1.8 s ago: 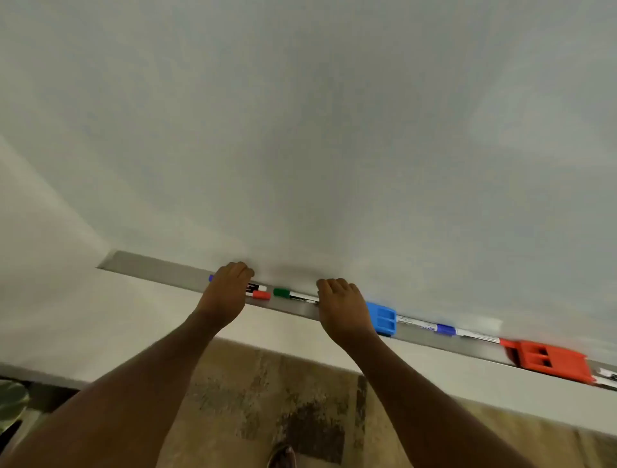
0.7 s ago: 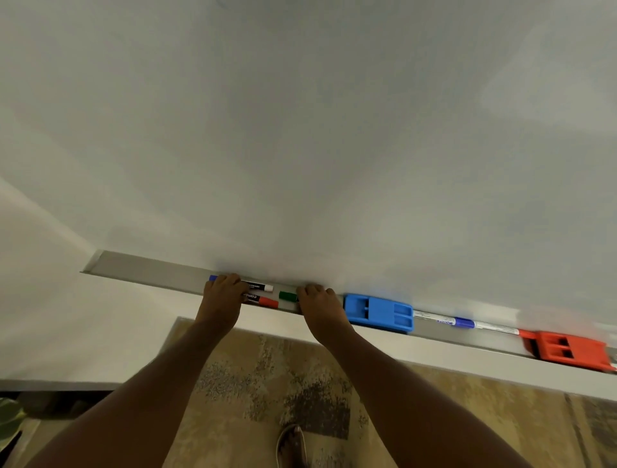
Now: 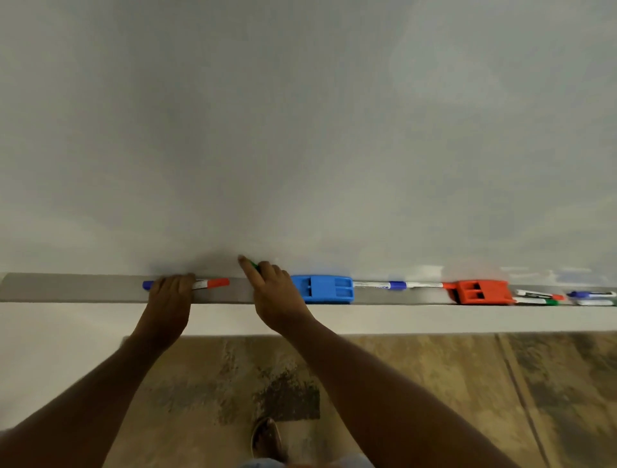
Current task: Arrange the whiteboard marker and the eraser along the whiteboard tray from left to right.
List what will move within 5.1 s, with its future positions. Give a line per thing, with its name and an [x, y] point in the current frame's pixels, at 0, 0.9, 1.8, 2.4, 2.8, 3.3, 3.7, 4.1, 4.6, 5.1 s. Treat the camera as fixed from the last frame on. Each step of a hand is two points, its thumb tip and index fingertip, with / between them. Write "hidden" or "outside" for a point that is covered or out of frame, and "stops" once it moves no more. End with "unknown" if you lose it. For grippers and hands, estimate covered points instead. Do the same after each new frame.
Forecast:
red-capped whiteboard marker: [201, 285] [320, 272] [398, 277] [411, 277] [424, 280] [452, 286] [448, 287] [448, 289] [450, 289] [455, 292]
green-capped whiteboard marker: [262, 272] [433, 286] [557, 302] [558, 290] [550, 286] [543, 287] stops
left hand: [179, 291]/[185, 284] [296, 293]/[301, 275] [372, 293]/[376, 281] [386, 297]/[390, 285] [398, 294]/[400, 281] [430, 291]/[425, 291] [421, 302]/[426, 294] [420, 306]/[427, 294] [424, 304]/[426, 293] [434, 306]/[433, 296]
right hand: [258, 286]/[243, 251] [421, 282]/[451, 269] [545, 299]/[576, 307] [548, 286]/[569, 290] [545, 288]/[560, 287] [540, 288]/[550, 284] [540, 287]/[549, 285] [542, 283]/[545, 277] [540, 284]/[548, 278] [561, 294]/[581, 296]

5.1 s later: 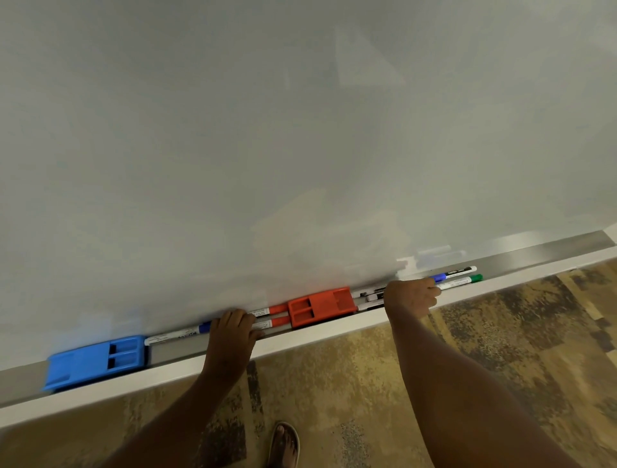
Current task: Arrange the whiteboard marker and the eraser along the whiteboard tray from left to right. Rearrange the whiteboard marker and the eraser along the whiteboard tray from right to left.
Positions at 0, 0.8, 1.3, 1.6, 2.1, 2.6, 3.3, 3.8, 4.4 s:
red-capped whiteboard marker: [390, 294] [391, 293] [402, 293] [395, 293] [332, 297] [285, 309] [258, 324] [259, 324] [263, 324]
left hand: [256, 340]/[251, 329] [260, 332]/[242, 337] [268, 332]/[252, 335] [282, 327]/[269, 326] [306, 321]/[299, 301] [256, 329]/[264, 315] [223, 354]/[235, 342] [228, 349]/[236, 339] [230, 351]/[229, 348]
right hand: [404, 288]/[426, 285] [406, 284]/[422, 286] [417, 284]/[424, 286] [413, 288]/[424, 287] [352, 282]/[355, 286] [344, 281]/[338, 293] [347, 299]/[343, 310] [345, 300]/[344, 309] [311, 305]/[310, 313]

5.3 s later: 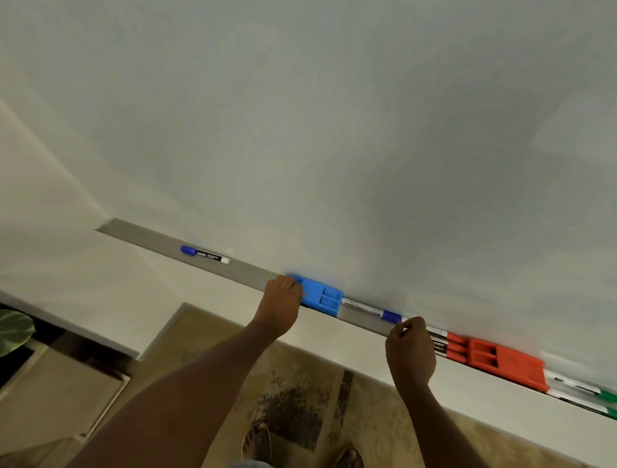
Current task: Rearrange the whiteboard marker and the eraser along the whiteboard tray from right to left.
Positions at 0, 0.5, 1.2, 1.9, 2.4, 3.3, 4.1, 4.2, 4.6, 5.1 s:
blue-capped whiteboard marker: [205, 255] [205, 255] [204, 256] [261, 238] [299, 267] [373, 311] [369, 314] [368, 314] [367, 319] [365, 323]
left hand: [296, 294]/[295, 297] [223, 271]/[228, 263] [215, 261]/[223, 258] [253, 242]/[252, 228] [277, 248]/[273, 243] [292, 300]/[292, 290] [298, 309]/[297, 294] [297, 309]/[295, 294] [294, 307]/[294, 291] [297, 317]/[298, 306]
right hand: [403, 328]/[403, 332] [383, 323]/[382, 326] [335, 308]/[335, 310] [282, 282]/[294, 267] [308, 289]/[312, 277] [406, 337]/[401, 329] [391, 326]/[391, 318] [389, 326]/[391, 318] [394, 328]/[392, 318] [401, 345]/[402, 331]

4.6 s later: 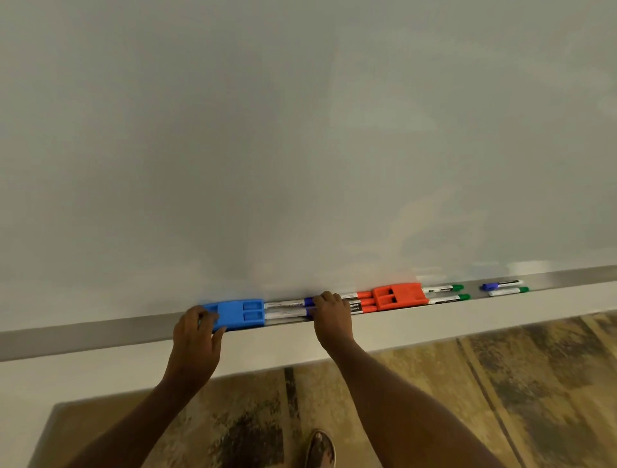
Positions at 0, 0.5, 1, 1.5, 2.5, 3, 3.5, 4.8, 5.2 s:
blue-capped whiteboard marker: [501, 285] [501, 285] [501, 285] [501, 285] [501, 285] [499, 286] [500, 293] [485, 280] [465, 264]
green-capped whiteboard marker: [509, 291] [509, 291] [509, 291] [509, 291] [509, 291] [509, 291] [509, 291] [513, 273] [497, 276]
left hand: [219, 338]/[213, 322] [227, 346]/[224, 335] [269, 330]/[257, 343] [350, 311]/[337, 323] [471, 287]/[451, 300] [459, 292]/[449, 301] [463, 290]/[456, 299] [484, 275]/[488, 273] [483, 260]/[482, 265]
right hand: [318, 310]/[314, 302] [329, 322]/[325, 309] [352, 324]/[349, 314] [421, 321]/[415, 310] [508, 294]/[501, 276] [508, 291]/[497, 279] [512, 289]/[504, 287] [509, 269]/[508, 269] [499, 274]/[492, 267]

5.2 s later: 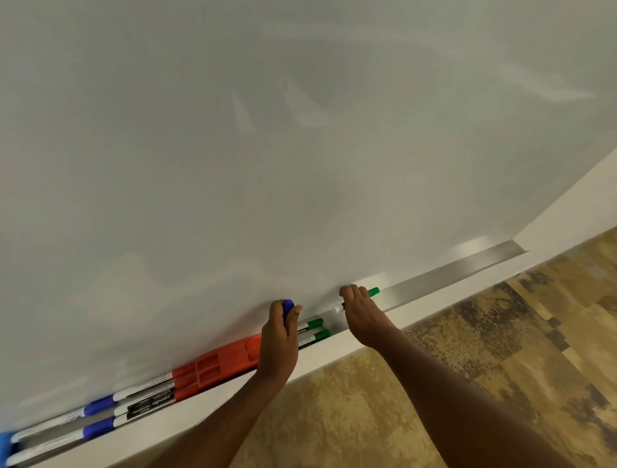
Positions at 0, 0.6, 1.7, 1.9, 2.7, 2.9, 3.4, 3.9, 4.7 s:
blue-capped whiteboard marker: [286, 311] [237, 361] [162, 391] [135, 399] [94, 415] [84, 417] [68, 427] [52, 437] [56, 435]
green-capped whiteboard marker: [357, 300] [309, 328] [298, 333] [298, 334] [297, 338] stops
left hand: [297, 307]/[297, 314] [255, 364]/[255, 334] [160, 433]/[178, 384] [141, 444]/[157, 393] [97, 449]/[114, 407] [96, 436]/[112, 401] [94, 432]/[101, 406] [107, 446]/[104, 429] [125, 444]/[121, 420]
right hand: [347, 304]/[341, 295] [306, 336]/[294, 326] [298, 342]/[288, 333] [303, 346]/[294, 339] [294, 360]/[286, 359] [291, 363]/[285, 360] [291, 364]/[285, 356] [307, 359]/[303, 344] [292, 336]/[313, 323]

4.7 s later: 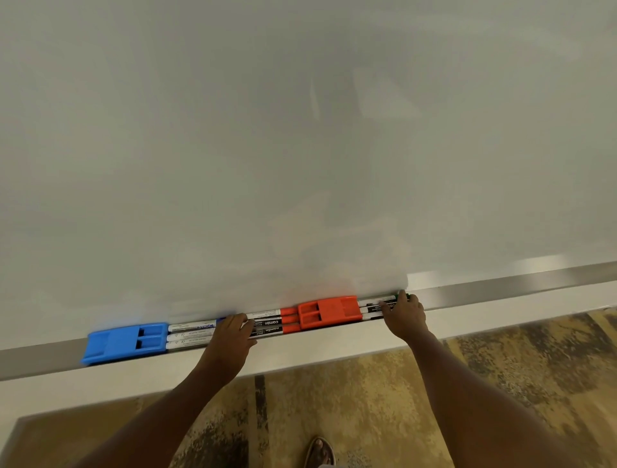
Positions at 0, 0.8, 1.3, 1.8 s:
left hand: [247, 354]/[246, 335] [235, 356]/[243, 338] [240, 377]/[244, 364] [222, 373]/[210, 368]
right hand: [383, 303]/[402, 297] [364, 312]/[399, 294] [358, 336]/[355, 335] [326, 346]/[327, 348]

